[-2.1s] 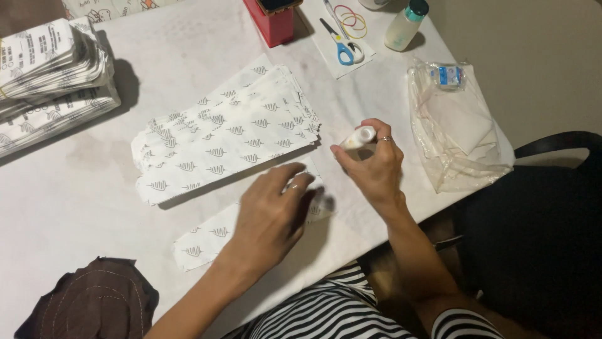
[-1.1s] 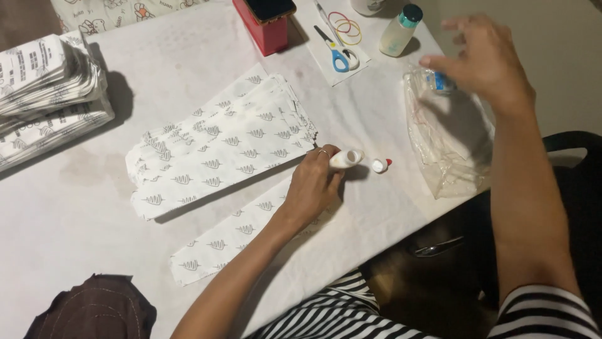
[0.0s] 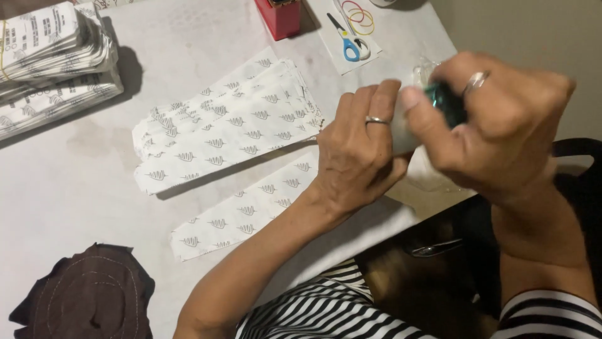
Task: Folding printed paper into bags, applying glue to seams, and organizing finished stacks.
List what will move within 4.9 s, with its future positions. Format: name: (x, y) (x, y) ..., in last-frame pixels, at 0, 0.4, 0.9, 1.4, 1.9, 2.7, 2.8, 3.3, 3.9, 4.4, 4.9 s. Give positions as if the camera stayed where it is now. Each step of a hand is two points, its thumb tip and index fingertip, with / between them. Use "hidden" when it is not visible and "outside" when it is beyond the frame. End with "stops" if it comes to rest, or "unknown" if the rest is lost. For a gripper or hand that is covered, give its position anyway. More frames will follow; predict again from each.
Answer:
small translucent jar: (404, 127) (396, 204) (393, 253) (395, 211) (381, 253) (359, 229) (359, 238) (355, 245) (359, 239) (360, 242) (373, 223)
green metallic lid: (444, 104) (431, 187) (430, 249) (431, 204) (423, 269) (402, 226) (402, 234) (392, 244) (390, 240) (397, 240) (423, 212)
left hand: (388, 142)/(392, 86) (402, 231)/(403, 183) (392, 288)/(400, 252) (390, 218)/(399, 183) (451, 318)/(444, 297) (367, 236)/(364, 212) (370, 247)/(366, 228) (370, 287)/(367, 262) (367, 277)/(365, 254) (365, 285)/(375, 265) (398, 259)/(395, 210)
right hand: (408, 86)/(440, 92) (406, 172)/(415, 168) (406, 237)/(410, 227) (410, 190)/(421, 190) (384, 257)/(405, 265) (370, 223)/(395, 222) (372, 224)/(393, 233) (382, 270)/(374, 225) (381, 263)/(374, 220) (395, 249)/(386, 239) (415, 227)/(426, 196)

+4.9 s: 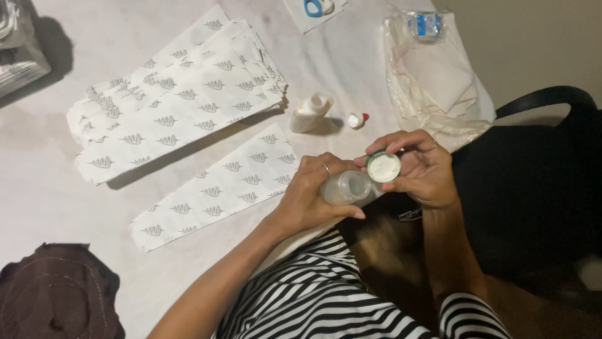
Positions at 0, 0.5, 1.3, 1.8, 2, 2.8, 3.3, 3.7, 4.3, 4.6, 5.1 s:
small translucent jar: (345, 188) (338, 179) (350, 176) stops
green metallic lid: (383, 167) (386, 181) (122, 321) (128, 316) (130, 318) outside outside outside outside outside outside
left hand: (365, 220)/(359, 170) (363, 219)/(345, 155) (144, 329)/(109, 305) (148, 328)/(121, 298) (154, 332)/(131, 298) outside outside outside outside outside outside
right hand: (381, 186)/(390, 151) (373, 204)/(394, 167) (150, 297)/(139, 293) (143, 304)/(133, 312) (136, 319)/(127, 325) (85, 316)/(81, 314) outside/(37, 333) outside/(62, 338) outside outside outside

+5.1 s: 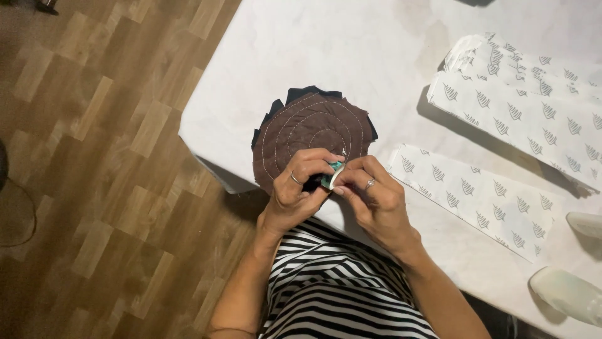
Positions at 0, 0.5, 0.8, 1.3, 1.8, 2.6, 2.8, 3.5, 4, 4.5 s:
green metallic lid: (333, 175) (323, 173) (311, 178) (297, 176) (294, 170) (324, 173) (330, 175) (336, 177) (319, 144) (307, 118)
left hand: (338, 172)/(337, 171) (334, 172)/(319, 176) (330, 178)/(296, 186) (319, 188)/(275, 174) (308, 193)/(277, 160) (333, 196)/(320, 156) (340, 200)/(331, 159) (337, 197)/(335, 157) (329, 165)/(318, 127) (328, 129)/(320, 112)
right hand: (335, 185)/(334, 184) (346, 182)/(345, 181) (326, 182)/(323, 177) (325, 189)/(331, 192) (339, 190)/(339, 194) (360, 178)/(360, 180) (345, 171)/(346, 173) (355, 162)/(355, 167) (359, 153)/(374, 143) (384, 138)/(374, 141)

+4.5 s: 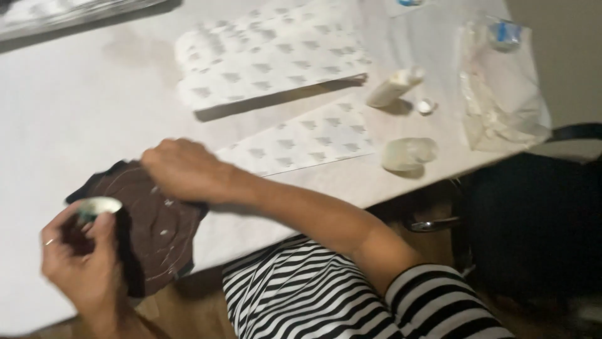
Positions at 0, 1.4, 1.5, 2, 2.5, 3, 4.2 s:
small translucent jar: (407, 154) (381, 155) (366, 157) (288, 173) (98, 281) (96, 286) (127, 290)
left hand: (103, 211)/(78, 206) (419, 162)/(404, 127) (397, 163)/(379, 134) (295, 174)/(258, 167) (117, 273)/(54, 290) (74, 324)/(62, 274) (124, 310)/(83, 291)
right hand: (168, 172)/(167, 179) (432, 157)/(438, 154) (408, 156)/(415, 152) (297, 179)/(302, 176) (147, 215)/(146, 213) (173, 220)/(167, 207) (138, 237)/(125, 246)

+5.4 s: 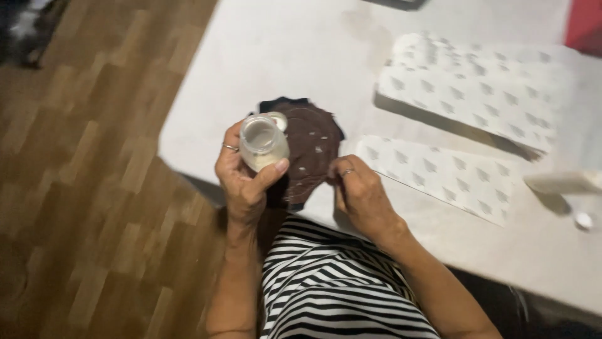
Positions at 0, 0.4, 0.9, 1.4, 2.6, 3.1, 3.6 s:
small white glue bottle: (566, 183) (566, 183) (566, 183) outside outside outside hidden
small translucent jar: (262, 143) (373, 133) (490, 153) (525, 166) (573, 185) stops
left hand: (285, 162)/(258, 123) (415, 157)/(407, 111) (534, 191)/(542, 140) (578, 204)/(582, 157) outside outside outside
right hand: (333, 175)/(332, 177) (497, 207)/(497, 209) outside outside unknown

